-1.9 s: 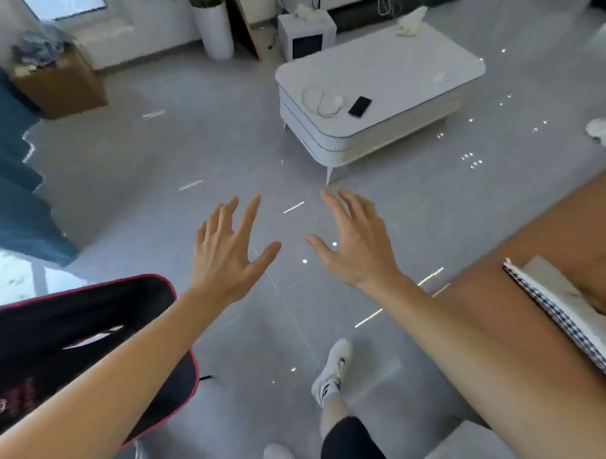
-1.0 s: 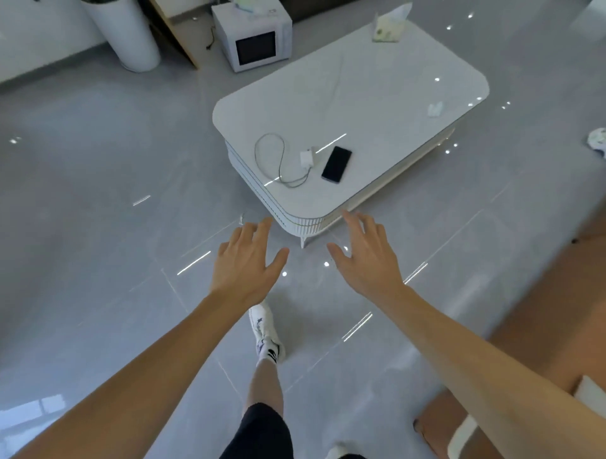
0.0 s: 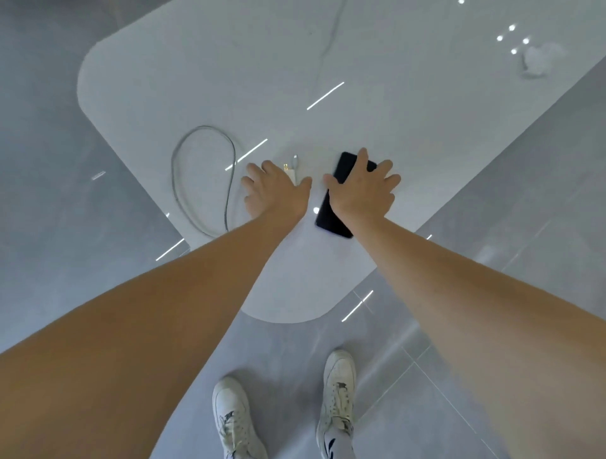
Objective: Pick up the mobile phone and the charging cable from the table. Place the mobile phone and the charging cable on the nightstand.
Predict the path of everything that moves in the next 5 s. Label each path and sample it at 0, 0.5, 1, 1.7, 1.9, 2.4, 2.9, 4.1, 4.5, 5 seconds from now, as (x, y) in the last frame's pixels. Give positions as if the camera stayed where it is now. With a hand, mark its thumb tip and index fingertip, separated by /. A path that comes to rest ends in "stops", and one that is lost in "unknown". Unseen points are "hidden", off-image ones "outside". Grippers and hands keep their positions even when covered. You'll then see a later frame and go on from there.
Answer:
black mobile phone: (339, 197) (346, 197) (351, 220) hidden hidden hidden hidden outside outside outside
white charger with cable: (288, 178) (297, 178) (289, 184) hidden hidden hidden hidden hidden outside outside
left hand: (306, 177)/(271, 175) (299, 169)/(287, 176) (303, 182)/(294, 188) unknown
right hand: (328, 177)/(364, 154) (331, 174)/(360, 161) (334, 179)/(343, 178) unknown

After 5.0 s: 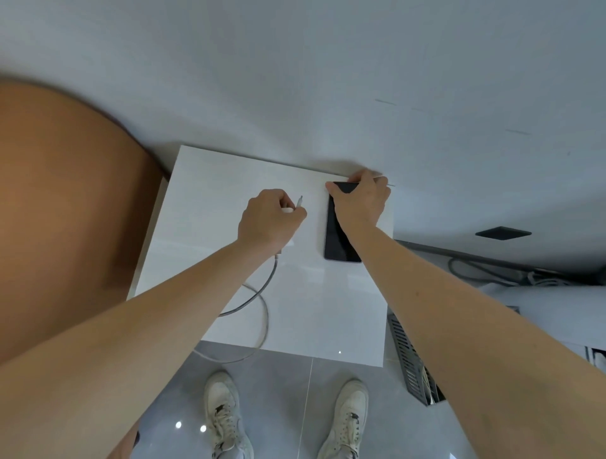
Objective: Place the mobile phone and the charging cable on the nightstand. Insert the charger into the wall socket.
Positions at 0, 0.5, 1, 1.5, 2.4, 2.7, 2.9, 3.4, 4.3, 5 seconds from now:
white charger with cable: (279, 248) (271, 261) (287, 270) (331, 291) (536, 300) (534, 278) (519, 267) (509, 259) (510, 255) (510, 251)
left hand: (297, 212)/(293, 220) (291, 221)/(286, 228) (279, 228)/(296, 247) (303, 251)/(322, 257) (438, 287)/(443, 301) (455, 263)/(452, 277) (458, 257)/(450, 269) (456, 250)/(448, 260) stops
right hand: (328, 183)/(349, 184) (341, 193)/(355, 188) (290, 264)/(292, 257) (330, 291)/(328, 274) (511, 286)/(521, 284) (513, 266)/(525, 269) (499, 255)/(509, 258) (493, 245)/(502, 249) (499, 242)/(503, 247) (497, 236)/(500, 243)

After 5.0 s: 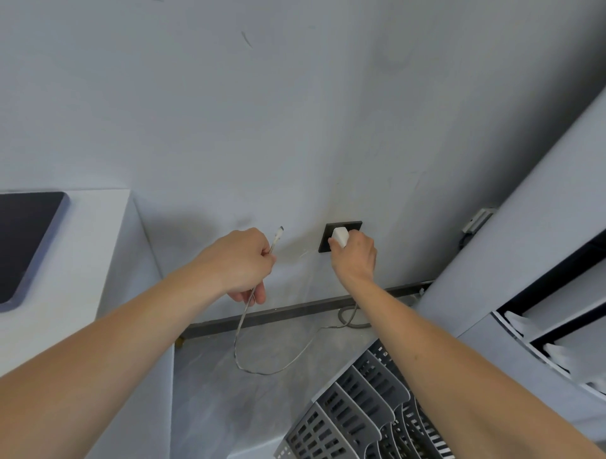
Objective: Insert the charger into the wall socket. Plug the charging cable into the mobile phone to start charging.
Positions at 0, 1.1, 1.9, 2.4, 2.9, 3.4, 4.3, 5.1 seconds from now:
black mobile phone: (21, 246) (21, 246) (16, 250) (22, 245) (12, 249) (9, 253) (11, 265) outside
white charger with cable: (341, 237) (270, 247) (150, 450) outside outside outside outside outside
left hand: (268, 254)/(266, 272) (267, 252)/(259, 277) (64, 239)/outside (73, 218)/(21, 244) (66, 221)/(18, 246) (61, 224)/(22, 249) (73, 238)/(7, 255) outside
right hand: (332, 238)/(343, 246) (272, 224)/(267, 240) (13, 309)/(17, 339) outside outside outside outside (28, 299)/(65, 277)

